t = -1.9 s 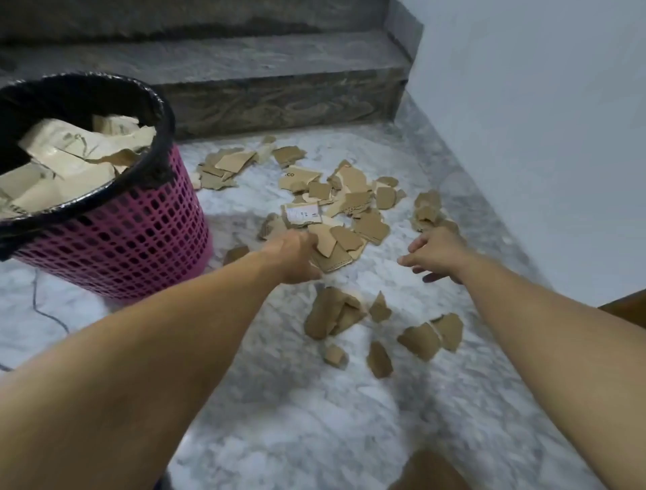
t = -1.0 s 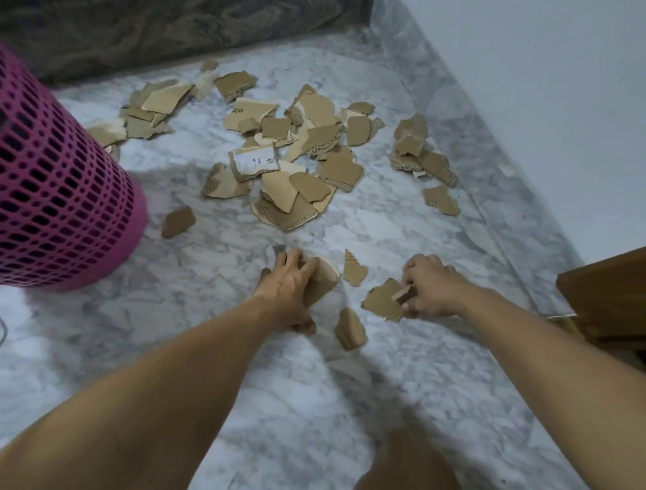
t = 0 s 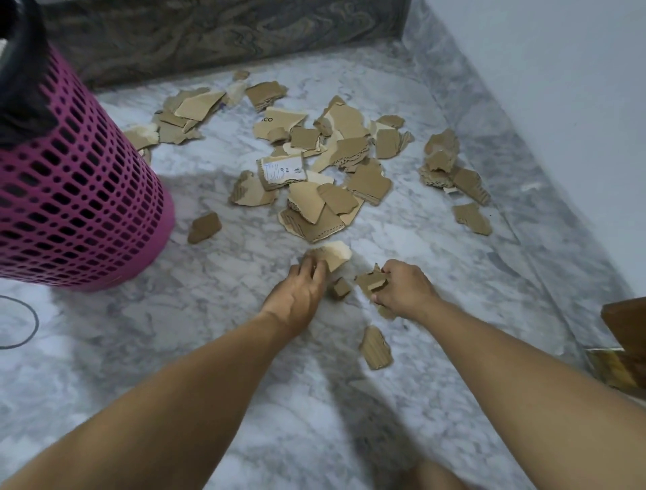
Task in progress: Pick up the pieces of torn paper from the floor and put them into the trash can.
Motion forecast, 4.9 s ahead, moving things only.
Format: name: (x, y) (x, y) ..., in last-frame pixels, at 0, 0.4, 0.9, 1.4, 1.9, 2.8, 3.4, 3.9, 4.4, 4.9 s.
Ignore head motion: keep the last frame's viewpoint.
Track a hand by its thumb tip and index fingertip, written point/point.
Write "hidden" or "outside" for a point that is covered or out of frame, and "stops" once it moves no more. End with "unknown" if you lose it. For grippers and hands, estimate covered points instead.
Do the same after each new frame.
bunch of cardboard scraps with rounded piece: (323, 261) (308, 256) (278, 232) (269, 193) (273, 188) (285, 218) outside outside outside outside
bunch of small cardboard scraps: (374, 284) (359, 340) (341, 290) (345, 220) (349, 187) (334, 216) (220, 13) outside outside outside
left hand: (312, 278)/(324, 253) (293, 267)/(299, 263) (262, 240)/(273, 246) (262, 200)/(259, 210) (280, 176)/(239, 162) (294, 229)/(284, 211) (115, 8)/outside outside outside (265, 206)/(256, 182)
right hand: (372, 296)/(381, 283) (374, 361)/(362, 323) (345, 307)/(341, 279) (331, 237)/(348, 218) (331, 196)/(367, 150) (323, 229)/(335, 217) (182, 57)/(228, 41) outside outside (352, 258)/(366, 247)

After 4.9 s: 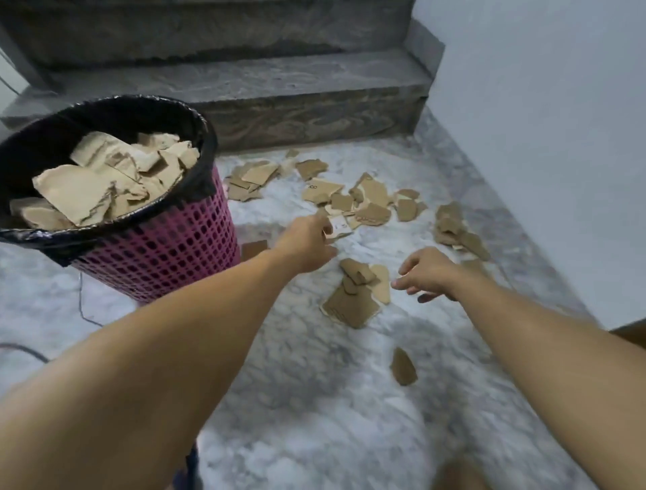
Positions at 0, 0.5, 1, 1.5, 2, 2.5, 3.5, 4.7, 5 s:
bunch of broad cardboard scraps: (351, 304) (362, 302) (368, 305) (364, 303) (365, 299) (295, 257) (339, 215) (377, 230) (335, 167)
bunch of cardboard scraps with pointed piece: (365, 277) (365, 277) (361, 272) (363, 275) (416, 256) (404, 256) (436, 232) (429, 243) (382, 176)
left hand: (337, 248)/(328, 232) (372, 308)/(338, 288) (357, 311)/(336, 288) (353, 307)/(336, 287) (374, 320)/(355, 282) (313, 252)/(278, 241) (331, 218)/(319, 219) (367, 250)/(353, 236) (333, 200)/(314, 185)
right hand: (394, 288)/(404, 281) (411, 364)/(408, 355) (365, 263)/(372, 263) (355, 280)/(372, 274) (413, 258)/(427, 252) (396, 255)/(408, 250) (429, 223)/(442, 229) (417, 252)/(430, 235) (367, 192)/(378, 177)

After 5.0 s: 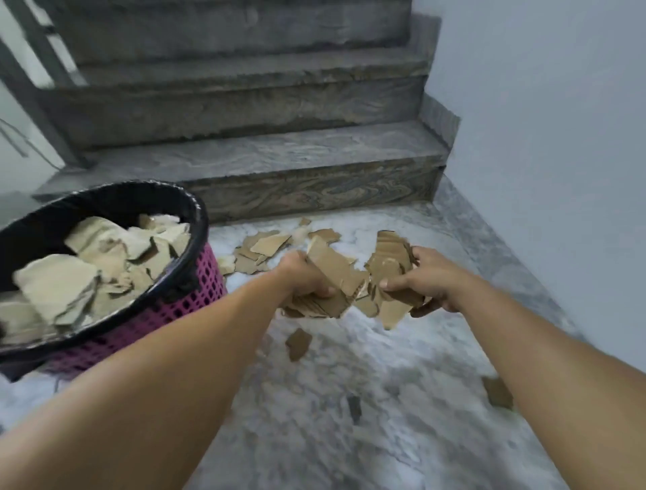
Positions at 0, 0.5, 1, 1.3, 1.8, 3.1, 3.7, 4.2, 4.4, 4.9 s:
pink trash can with black liner: (106, 283) (106, 283) (190, 295) (171, 288) (122, 274) (218, 266) stops
bunch of broad cardboard scraps: (328, 281) outside hidden hidden hidden hidden hidden hidden hidden hidden
bunch of cardboard scraps with pointed piece: (392, 278) outside outside outside outside hidden hidden hidden hidden hidden
bunch of corrugated cardboard scraps: hidden hidden hidden hidden hidden (502, 392) (470, 380) (453, 292) (431, 286) (380, 284)
left hand: (337, 294)/(317, 274) (61, 236)/(39, 238) outside outside (42, 276)/outside (327, 351)/(312, 324) (316, 347)/(312, 330) (334, 312)/(326, 313) (337, 275)/(327, 276) (353, 286)/(325, 259)
right hand: (376, 288)/(391, 266) (100, 212)/(135, 193) (161, 265)/(169, 266) (148, 273)/(142, 263) (117, 263)/(117, 256) (482, 365)/(494, 368) (473, 384)/(484, 378) (448, 297)/(452, 291) (431, 285)/(440, 281) (373, 295)/(398, 265)

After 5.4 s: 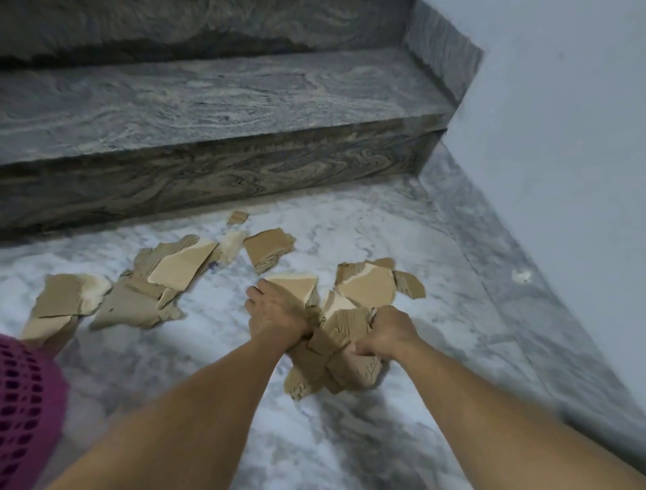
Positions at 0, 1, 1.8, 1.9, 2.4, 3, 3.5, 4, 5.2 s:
bunch of cardboard scraps with printed piece: (295, 301) (300, 313) (229, 300) (170, 286) hidden outside hidden hidden hidden
bunch of corrugated cardboard scraps: (351, 331) (345, 297) (350, 260) (320, 248) outside outside hidden hidden hidden
bunch of cardboard scraps with long pale strip: hidden hidden (362, 373) (362, 373) (362, 373) (362, 373) (362, 373) (362, 373) (372, 355)
left hand: (311, 323)/(265, 287) (328, 345)/(285, 295) (252, 317)/(223, 294) (196, 301)/(160, 277) unknown
right hand: (347, 352)/(372, 336) (351, 318)/(354, 267) (352, 275)/(350, 258) (321, 262)/(320, 244) outside outside (333, 302)/(342, 279) (413, 308)/(401, 283) (385, 367)/(380, 341)

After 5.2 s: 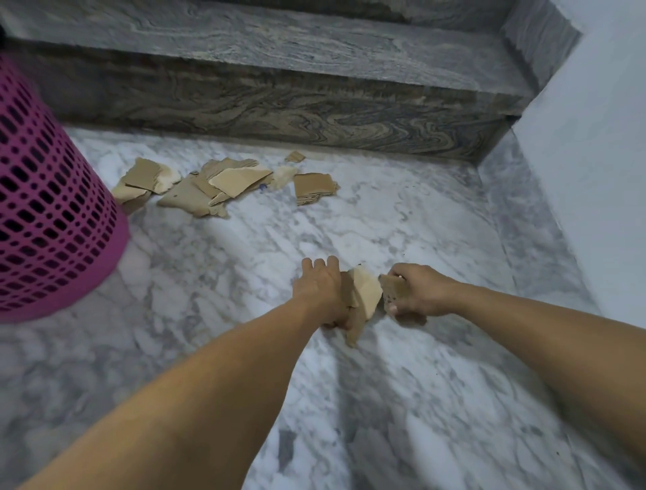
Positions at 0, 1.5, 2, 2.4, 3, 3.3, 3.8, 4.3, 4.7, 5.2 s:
bunch of large cardboard scraps: (341, 298) (208, 189) (228, 191) (224, 156) outside outside outside stops
bunch of cardboard scraps with long pale strip: (378, 295) (303, 192) (298, 196) (291, 171) outside outside outside stops
bunch of brown and cream cardboard scraps: (143, 181) (143, 181) (143, 181) (143, 181) (143, 181) (143, 181) (143, 181) (143, 181) (143, 181) (137, 169)
left hand: (352, 319)/(330, 272) (201, 175)/(187, 181) (231, 194)/(212, 174) (221, 167)/(209, 157) outside outside outside outside (156, 166)/(137, 153) (125, 188)/(134, 182)
right hand: (388, 308)/(390, 286) (305, 176)/(314, 182) (299, 191)/(305, 186) (292, 166)/(290, 156) outside outside outside (178, 26)/(185, 22) (262, 132)/(266, 133) (232, 169)/(235, 165)

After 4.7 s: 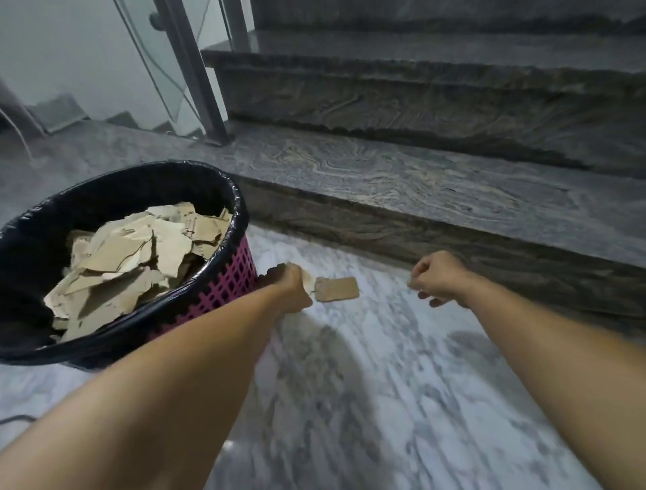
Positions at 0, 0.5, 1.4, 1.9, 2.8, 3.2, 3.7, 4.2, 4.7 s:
bunch of brown and cream cardboard scraps: (304, 282) (287, 278) (293, 280) (304, 281) (331, 269) (212, 175) outside (47, 224) (47, 224)
rectangular brown cardboard scraps: (336, 289) (336, 289) (333, 282) (397, 277) (397, 242) (276, 156) (61, 152) (108, 235) (154, 245)
left hand: (309, 299)/(296, 279) (278, 302)/(285, 295) (295, 280)/(264, 272) (303, 277)/(294, 273) (324, 259)/(323, 254) (202, 177)/(206, 157) outside outside/(71, 173) (73, 293)/(148, 218)
right hand: (408, 281)/(412, 283) (367, 299)/(370, 296) (337, 286)/(349, 274) (398, 285)/(413, 282) (394, 266)/(395, 256) (270, 180)/(274, 155) (61, 169)/(56, 128) (83, 242)/(129, 208) (103, 301)/(164, 219)

